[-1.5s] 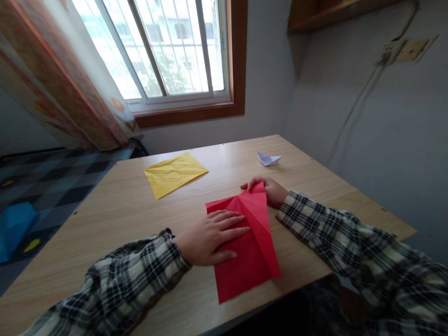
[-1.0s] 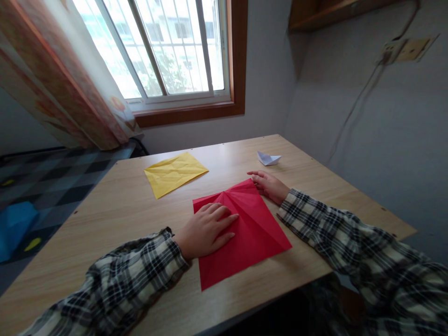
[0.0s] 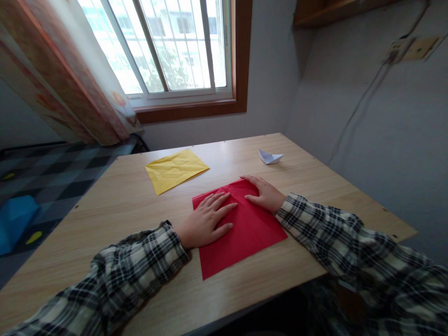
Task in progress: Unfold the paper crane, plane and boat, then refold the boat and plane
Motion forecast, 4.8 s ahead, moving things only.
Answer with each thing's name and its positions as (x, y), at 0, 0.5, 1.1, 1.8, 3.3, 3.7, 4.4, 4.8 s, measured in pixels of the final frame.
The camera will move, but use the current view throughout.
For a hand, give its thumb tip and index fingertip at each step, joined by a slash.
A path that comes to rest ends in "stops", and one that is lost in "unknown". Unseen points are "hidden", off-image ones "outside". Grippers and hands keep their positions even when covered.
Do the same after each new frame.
right hand: (246, 197)/(238, 178) (246, 198)/(239, 188) (249, 196)/(239, 169) (245, 203)/(232, 199) (242, 207)/(233, 207) (243, 208)/(233, 209) (240, 209)/(234, 210) (239, 212)/(230, 199)

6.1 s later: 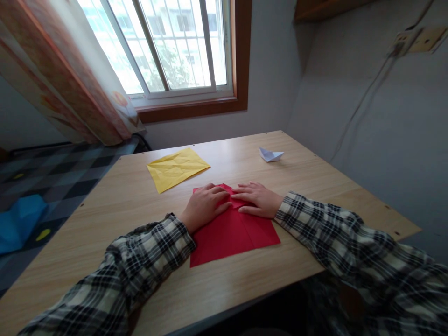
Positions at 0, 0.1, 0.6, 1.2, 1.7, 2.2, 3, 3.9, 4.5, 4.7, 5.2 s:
red paper sheet: (232, 223) (232, 223) (233, 219) (234, 218) (232, 213) stops
left hand: (232, 204)/(230, 200) (232, 203)/(230, 199) (233, 198)/(232, 190) (235, 201)/(231, 185) (231, 198)/(227, 182) (232, 198)/(227, 182) (232, 197)/(228, 181) (231, 197)/(227, 182) (231, 198)/(235, 191) (231, 198)/(236, 192) (230, 197)/(233, 187)
right hand: (238, 211)/(230, 199) (238, 211)/(230, 198) (239, 207)/(233, 195) (241, 204)/(234, 196) (242, 198)/(239, 195) (247, 194)/(253, 200) (249, 193)/(256, 199) (238, 214)/(232, 197) stops

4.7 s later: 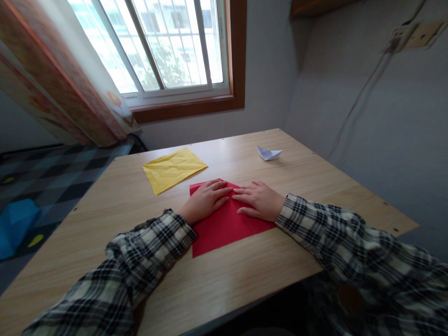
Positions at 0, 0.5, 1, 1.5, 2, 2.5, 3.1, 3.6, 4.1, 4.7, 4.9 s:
red paper sheet: (229, 214) (229, 214) (229, 214) (229, 214) (229, 214) (229, 214) (235, 203) stops
left hand: (229, 198)/(234, 192) (227, 197)/(230, 187) (227, 197)/(228, 185) (227, 197)/(229, 185) (227, 197)/(229, 185) (227, 197)/(229, 185) (210, 180)/(205, 171) (218, 187)/(207, 179) (217, 188)/(209, 176) (219, 191)/(216, 177) (218, 192)/(218, 178)
right hand: (237, 212)/(231, 199) (237, 211)/(232, 198) (238, 209)/(234, 199) (239, 204)/(240, 201) (243, 198)/(250, 200) (243, 207)/(230, 196) (243, 196)/(241, 192) stops

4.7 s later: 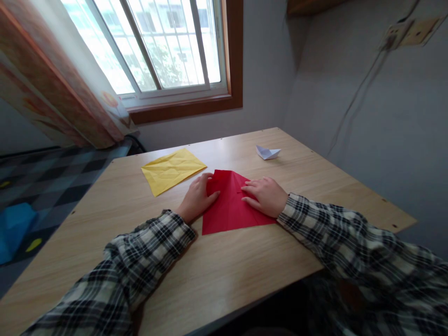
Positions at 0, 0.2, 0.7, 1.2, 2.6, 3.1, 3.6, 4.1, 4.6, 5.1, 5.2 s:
red paper sheet: (234, 203) (235, 205) (235, 205) (235, 205) (235, 207) (237, 215) (237, 223) stops
left hand: (218, 191)/(215, 178) (217, 192)/(217, 179) (216, 193)/(222, 183) (226, 196)/(226, 185) (227, 198)/(234, 193) (229, 202)/(232, 197) (227, 199)/(225, 203) (227, 202)/(232, 198) (226, 202)/(232, 197) stops
right hand: (242, 198)/(243, 193) (242, 199)/(242, 192) (242, 199)/(242, 192) (242, 198)/(242, 192) (242, 201)/(241, 194) (243, 201)/(242, 201) (242, 202)/(243, 204) (243, 206)/(236, 202) (241, 208)/(236, 206) stops

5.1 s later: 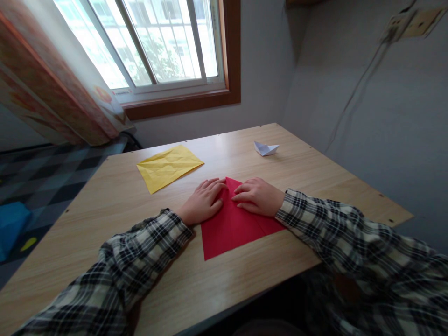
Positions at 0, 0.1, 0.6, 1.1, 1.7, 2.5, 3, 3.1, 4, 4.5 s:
red paper sheet: (234, 219) (234, 219) (234, 220) (234, 219) (235, 219) (242, 209) (252, 202) (252, 202) (252, 201) (252, 205)
left hand: (221, 200)/(228, 190) (222, 200)/(228, 190) (221, 190)/(227, 188) (220, 191)/(227, 187) (220, 190)/(227, 187) (218, 190)/(226, 186) (223, 196)/(228, 185) (225, 199)/(228, 185) (227, 200)/(230, 183) (227, 200)/(235, 195)
right hand: (238, 205)/(233, 204) (238, 205)/(233, 203) (237, 206)/(233, 204) (237, 206)/(233, 204) (238, 204)/(234, 203) (241, 199)/(236, 196) (243, 195)/(240, 190) (243, 195)/(240, 190) (243, 197)/(240, 190) (242, 199)/(238, 194)

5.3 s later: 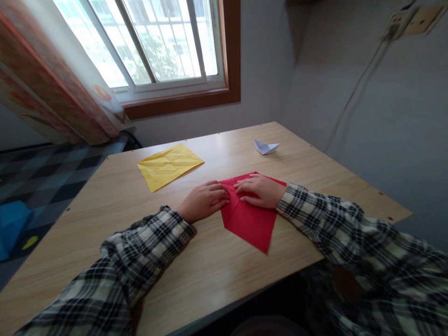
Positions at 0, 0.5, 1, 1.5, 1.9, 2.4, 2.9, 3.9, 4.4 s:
left hand: (230, 202)/(231, 203) (229, 200)/(236, 193) (229, 203)/(238, 193) (227, 204)/(237, 194) (224, 203)/(234, 192) (224, 203)/(235, 191) (224, 203)/(235, 192) (225, 203)/(234, 192) (224, 201)/(231, 192)
right hand: (242, 199)/(235, 195) (241, 197)/(236, 197) (243, 188)/(235, 179) (248, 182)/(249, 172) (248, 183)/(249, 175) (247, 183)/(248, 176) (249, 184)/(248, 177) (243, 184)/(238, 184) (242, 190)/(234, 187)

